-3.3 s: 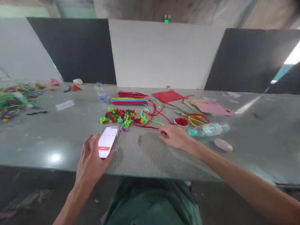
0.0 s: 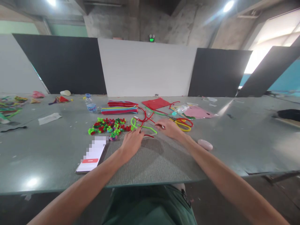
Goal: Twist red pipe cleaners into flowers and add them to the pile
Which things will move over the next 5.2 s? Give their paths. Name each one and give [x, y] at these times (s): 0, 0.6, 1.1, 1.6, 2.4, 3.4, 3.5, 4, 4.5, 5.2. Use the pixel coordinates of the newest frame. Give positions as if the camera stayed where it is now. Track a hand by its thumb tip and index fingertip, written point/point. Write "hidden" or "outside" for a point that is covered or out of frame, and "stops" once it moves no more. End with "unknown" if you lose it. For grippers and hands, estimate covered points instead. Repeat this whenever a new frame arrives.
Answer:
short red pipe cleaner: [148, 136] [149, 133] [152, 129] [155, 123] [150, 123] [148, 129] [148, 129] [151, 132] [151, 136] [147, 130]
left hand: [138, 136]/[142, 136] [141, 133]/[141, 135] [141, 133]/[142, 136] [140, 136]/[144, 137] [144, 127]/[147, 127] [146, 128]/[149, 130] [146, 128]/[148, 131] [147, 128]/[147, 135] [147, 138]/[147, 140] [146, 125]/[141, 133]
right hand: [157, 125]/[155, 127] [155, 130]/[156, 132] [153, 129]/[154, 132] [157, 123]/[156, 126] [155, 123]/[153, 124] [150, 130]/[151, 135] [150, 130]/[150, 136] [149, 130]/[149, 135] [151, 133]/[153, 138] [148, 130]/[148, 133]

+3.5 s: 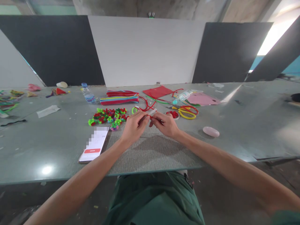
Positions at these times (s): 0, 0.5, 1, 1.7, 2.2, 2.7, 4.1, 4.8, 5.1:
short red pipe cleaner: [150, 116] [151, 119] [151, 124] [148, 115] [153, 122] [150, 120] [147, 120] [154, 123] [152, 123]
left hand: [148, 117]/[150, 120] [148, 117]/[148, 124] [149, 127]/[149, 130] [148, 114]/[143, 123] [152, 123]/[148, 131] [147, 121]/[148, 125] [144, 122]/[146, 123] [151, 125]/[153, 127] [148, 126]/[149, 126]

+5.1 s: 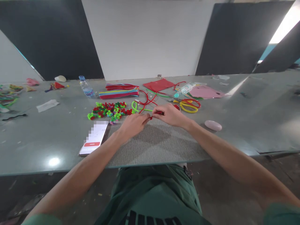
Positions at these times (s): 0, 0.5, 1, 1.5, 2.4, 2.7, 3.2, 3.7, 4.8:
short red pipe cleaner: [151, 116] [146, 109] [154, 117] [148, 113] [153, 115] [153, 118] [150, 114] [149, 118] [148, 114]
left hand: [148, 119]/[149, 120] [142, 110]/[145, 112] [150, 119]/[151, 119] [143, 115]/[145, 115] [148, 117]/[150, 116] [144, 121]/[148, 120] [145, 116]/[147, 116] [150, 116]/[145, 125] [148, 116]/[144, 119]
right hand: [152, 115]/[154, 118] [150, 112]/[149, 114] [154, 114]/[157, 117] [153, 113]/[150, 116] [153, 114]/[155, 113] [153, 116]/[152, 116] [152, 114]/[149, 110] [154, 117]/[150, 120] [153, 114]/[150, 112]

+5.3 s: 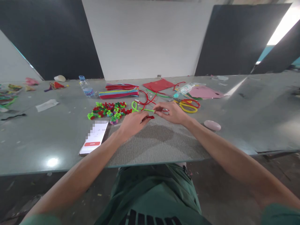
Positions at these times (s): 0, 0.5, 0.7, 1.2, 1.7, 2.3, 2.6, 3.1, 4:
short red pipe cleaner: [150, 117] [152, 119] [152, 119] [153, 121] [152, 126] [159, 133] [153, 117] [152, 117] [156, 116]
left hand: [149, 119]/[147, 120] [150, 121]/[149, 122] [149, 120]/[149, 123] [149, 124]/[147, 127] [153, 128]/[152, 129] [157, 135]/[162, 136] [149, 122]/[152, 120] [145, 121]/[148, 115] [147, 122]/[151, 111]
right hand: [156, 112]/[154, 112] [156, 118]/[155, 120] [155, 120]/[154, 121] [156, 124]/[156, 125] [156, 126]/[158, 128] [146, 123]/[141, 120] [154, 111]/[152, 114] [153, 121]/[150, 118] [157, 120]/[155, 119]

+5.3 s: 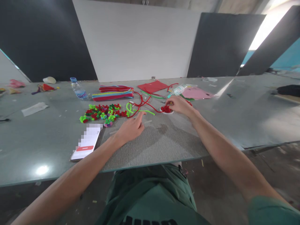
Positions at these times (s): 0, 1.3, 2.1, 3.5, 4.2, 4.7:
short red pipe cleaner: [135, 113] [135, 113] [136, 112] [147, 107] [154, 120] [151, 119]
left hand: [141, 125]/[145, 115] [147, 129]/[146, 133] [149, 131]/[148, 133] [138, 115]/[141, 117] [140, 116]/[141, 114] [139, 113]/[140, 117]
right hand: [170, 106]/[166, 106] [148, 117]/[144, 115] [143, 127]/[133, 117] [149, 105]/[150, 110] [143, 112]/[148, 107] [143, 113]/[147, 111]

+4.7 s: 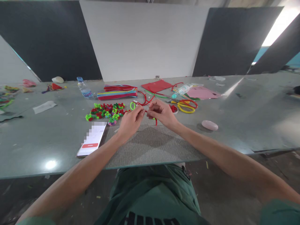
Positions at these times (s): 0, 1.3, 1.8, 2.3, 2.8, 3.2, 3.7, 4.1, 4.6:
short red pipe cleaner: [154, 119] [151, 119] [147, 117] [146, 114] [145, 114] [144, 114] [144, 112] [145, 114] [151, 119]
left hand: [143, 112]/[143, 117] [149, 122]/[148, 126] [147, 120]/[147, 122] [145, 115]/[144, 121] [144, 113]/[145, 121] [143, 111]/[143, 119] [143, 110]/[142, 117] [144, 111]/[143, 118] [148, 119]/[147, 124]
right hand: [147, 112]/[151, 110] [153, 119]/[154, 123] [151, 117]/[151, 120] [150, 114]/[147, 116] [147, 114]/[146, 116] [145, 113]/[147, 116] [145, 113]/[146, 115] [145, 115]/[146, 118] [151, 120]/[153, 124]

